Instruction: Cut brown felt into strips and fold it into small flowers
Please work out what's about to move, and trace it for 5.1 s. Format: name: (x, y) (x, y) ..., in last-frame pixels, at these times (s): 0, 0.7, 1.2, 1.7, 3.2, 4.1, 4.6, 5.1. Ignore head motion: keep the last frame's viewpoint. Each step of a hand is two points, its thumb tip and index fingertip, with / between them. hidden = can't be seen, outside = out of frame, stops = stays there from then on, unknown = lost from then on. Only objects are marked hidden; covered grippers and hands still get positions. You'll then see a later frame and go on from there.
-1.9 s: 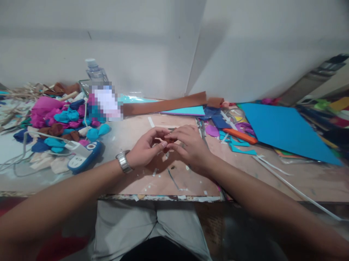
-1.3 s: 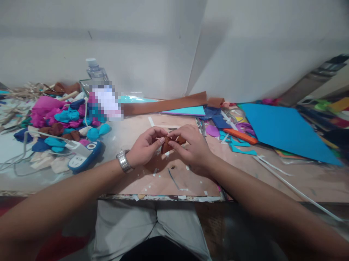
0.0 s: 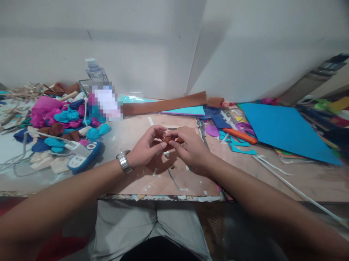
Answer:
left hand: (168, 145)/(167, 132) (163, 137)/(164, 135) stops
right hand: (169, 142)/(165, 138) (169, 141)/(171, 142) (169, 142)/(172, 144) (167, 143)/(163, 138) (169, 141)/(172, 140) (170, 141)/(171, 140) (170, 142)/(171, 143) (171, 142)/(173, 145)

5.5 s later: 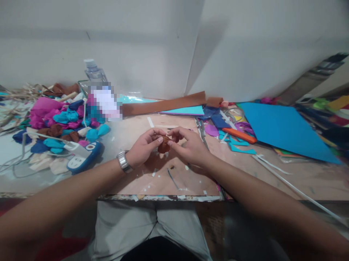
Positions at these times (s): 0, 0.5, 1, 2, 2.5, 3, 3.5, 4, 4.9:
small folded brown felt piece: (164, 145) (165, 145) (163, 144) (168, 137) stops
left hand: (164, 138)/(165, 135) (169, 143)/(168, 134) (172, 149)/(171, 137) (170, 144)/(168, 131) (168, 141)/(165, 144) (168, 144)/(167, 145) (168, 144)/(164, 150) stops
right hand: (170, 142)/(168, 136) (169, 144)/(164, 140) (167, 143)/(164, 139) (166, 143)/(168, 142) (166, 141)/(168, 142) (166, 143)/(166, 143) stops

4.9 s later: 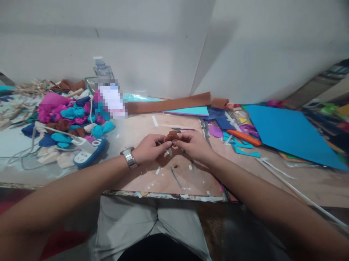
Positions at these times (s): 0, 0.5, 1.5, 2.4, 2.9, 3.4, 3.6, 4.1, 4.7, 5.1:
small folded brown felt piece: (172, 136) (170, 132) (171, 133) (171, 135) (173, 136) (175, 136) (177, 136) (173, 146) stops
right hand: (171, 142)/(172, 144) (175, 141)/(169, 139) (174, 143)/(168, 141) (173, 140)/(179, 138) (173, 143)/(176, 126) (174, 140)/(176, 125) (173, 143)/(174, 126) (171, 150)/(173, 149) (171, 142)/(173, 143) (173, 142)/(171, 143)

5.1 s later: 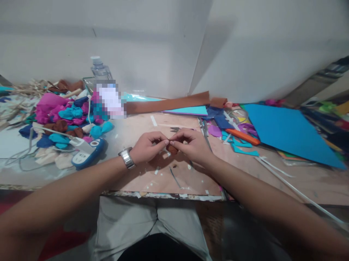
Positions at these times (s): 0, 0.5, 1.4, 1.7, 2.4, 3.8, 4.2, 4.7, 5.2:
small folded brown felt piece: (172, 148) (169, 147) (168, 149) (170, 148) (166, 150) (163, 139) stops
left hand: (170, 141)/(168, 146) (170, 137)/(169, 144) (171, 140)/(168, 148) (174, 143)/(171, 146) (173, 144)/(169, 149) (173, 143)/(170, 136) (174, 142)/(170, 136) (173, 142)/(169, 135) (172, 142)/(167, 138)

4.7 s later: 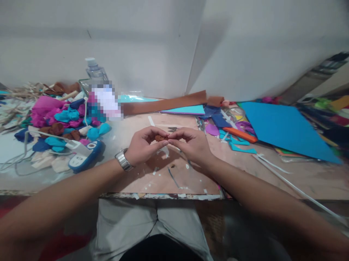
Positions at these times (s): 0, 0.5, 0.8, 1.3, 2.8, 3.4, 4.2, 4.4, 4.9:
small folded brown felt piece: (160, 138) (161, 139) (160, 139) (165, 136) (169, 135) (174, 137) (174, 141) (173, 141) (170, 144)
left hand: (170, 143)/(166, 136) (169, 142)/(164, 138) (169, 145)/(164, 136) (170, 145)/(162, 128) (166, 137)/(162, 138) (169, 142)/(163, 140) (168, 143)/(170, 140) stops
right hand: (168, 140)/(168, 139) (167, 142)/(168, 142) (169, 141)/(171, 144) (168, 144)/(171, 147) (170, 139)/(174, 135) (168, 143)/(170, 136) (168, 146)/(170, 135) (168, 147)/(170, 134) (167, 146)/(168, 133)

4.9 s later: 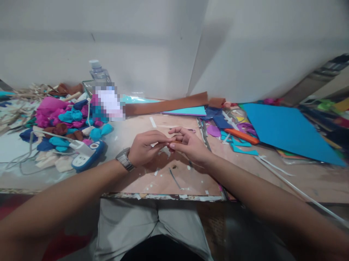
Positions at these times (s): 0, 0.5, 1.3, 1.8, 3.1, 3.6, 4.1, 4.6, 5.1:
small folded brown felt piece: (172, 145) (176, 143) (175, 141) (175, 141) (175, 139) (174, 139) (172, 140) (169, 136) (170, 138)
left hand: (169, 144)/(174, 142) (169, 144)/(173, 142) (167, 140)/(170, 139) (169, 141)/(167, 140) (169, 144)/(165, 142) (167, 142)/(163, 141) (167, 143)/(163, 141) (166, 142)/(164, 140) (166, 144)/(166, 144)
right hand: (169, 146)/(170, 134) (169, 147)/(168, 134) (170, 146)/(170, 131) (169, 145)/(168, 132) (165, 145)/(168, 139) (164, 144)/(167, 139) (162, 147)/(166, 139) (166, 141)/(168, 142) (163, 145)/(167, 144)

